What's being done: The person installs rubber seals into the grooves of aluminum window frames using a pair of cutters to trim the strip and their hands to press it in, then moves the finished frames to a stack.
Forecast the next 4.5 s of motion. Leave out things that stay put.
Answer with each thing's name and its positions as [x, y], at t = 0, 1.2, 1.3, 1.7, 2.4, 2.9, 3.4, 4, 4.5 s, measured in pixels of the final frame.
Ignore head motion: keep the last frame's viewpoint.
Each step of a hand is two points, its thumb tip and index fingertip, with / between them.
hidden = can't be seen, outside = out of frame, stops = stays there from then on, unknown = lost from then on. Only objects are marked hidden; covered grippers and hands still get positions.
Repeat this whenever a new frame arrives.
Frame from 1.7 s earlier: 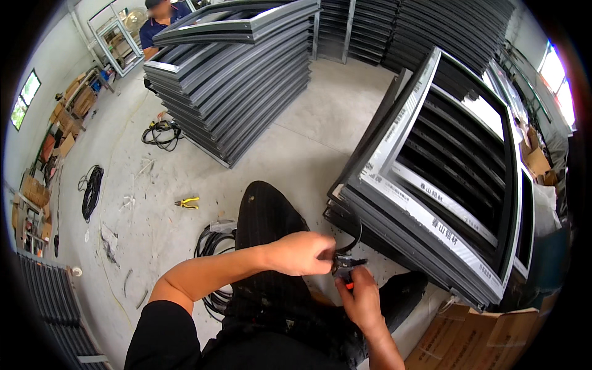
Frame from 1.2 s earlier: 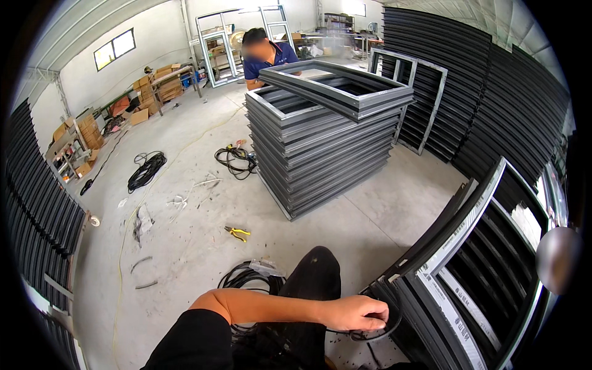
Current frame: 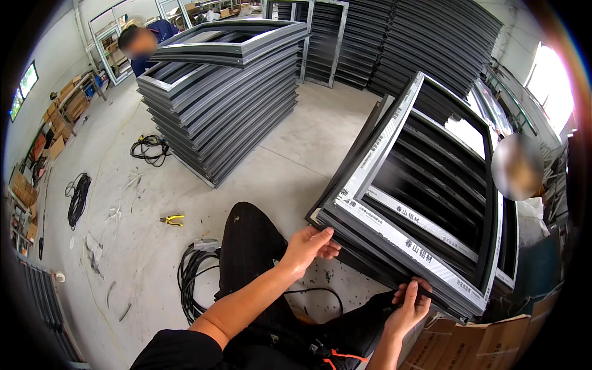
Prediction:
black rubber seal strip: [368, 264] [378, 269] [387, 274] stops
left hand: [330, 228]/[330, 240] [365, 255]/[363, 273] [377, 260]/[372, 279] [386, 264]/[381, 282] [385, 265]/[381, 278] unknown

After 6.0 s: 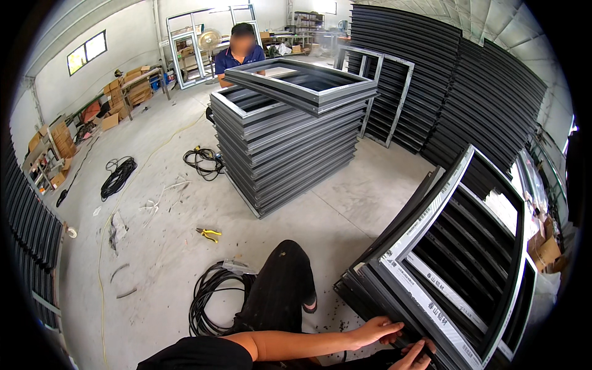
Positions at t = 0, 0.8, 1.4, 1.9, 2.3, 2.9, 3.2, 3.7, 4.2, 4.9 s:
aluminum window frame with white printed tape: [458, 257] [458, 257] [458, 257] [458, 257] [460, 255] [461, 250] [447, 251] stops
black rubber seal strip: [404, 332] [405, 332] [405, 331] [404, 329] [405, 328] [405, 326] [377, 284] [375, 264] [373, 259] [377, 272]
left hand: [402, 323]/[395, 335] [401, 322]/[396, 334] [401, 323]/[396, 335] [402, 322]/[397, 335] [404, 325]/[399, 337] [401, 320]/[396, 332] [375, 276]/[369, 291] [374, 250]/[372, 264] [358, 214]/[360, 228] [379, 264]/[374, 278]
right hand: [424, 342]/[424, 338] [424, 341]/[424, 338] [423, 342]/[422, 339] [423, 341]/[424, 339] [476, 336]/[481, 333] [461, 323]/[462, 328] [421, 308]/[434, 304] [406, 292]/[431, 280] stops

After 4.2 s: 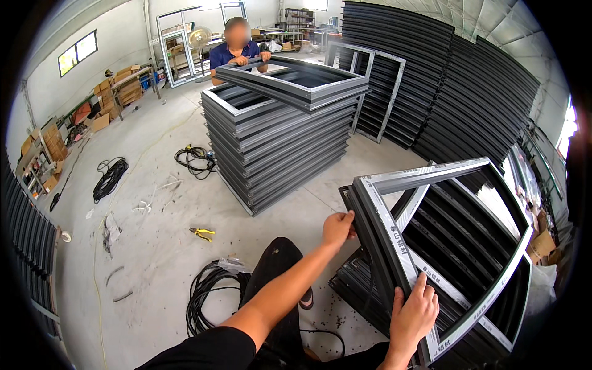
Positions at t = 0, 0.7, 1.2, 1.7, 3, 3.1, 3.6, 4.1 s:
black rubber seal strip: [368, 254] [373, 267] [373, 266] [374, 269] [381, 292] [383, 297] [388, 312] [388, 306]
left hand: [352, 210]/[354, 223] [374, 259]/[370, 273] [373, 256]/[370, 272] [376, 264]/[371, 277] [383, 291]/[379, 303] [385, 297]/[380, 308] [391, 305]/[381, 317] [391, 302]/[383, 315]
right hand: [404, 292]/[428, 276] [404, 289]/[428, 277] [403, 288]/[427, 277] [404, 291]/[428, 279] [418, 306]/[433, 292] [423, 332]/[431, 321] [386, 339]/[394, 330] [389, 328]/[391, 324]

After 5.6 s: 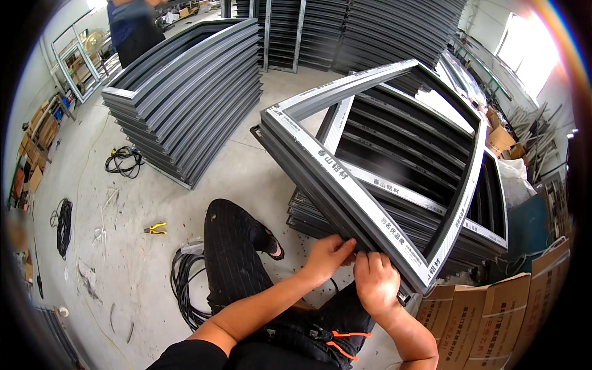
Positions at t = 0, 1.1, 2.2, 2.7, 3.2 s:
aluminum window frame with white printed tape: [388, 159] [387, 159] [397, 159] [442, 199] [446, 199]
black rubber seal strip: [352, 242] [353, 241] [329, 224] [402, 324] [414, 328]
left hand: [354, 241]/[350, 253] [357, 240]/[351, 247] [332, 220]/[327, 229] [360, 297]/[355, 306] [330, 274]/[333, 276]
right hand: [362, 266]/[363, 258] [361, 266]/[361, 254] [402, 264]/[423, 255] [487, 279]/[490, 288] [386, 193]/[405, 193]

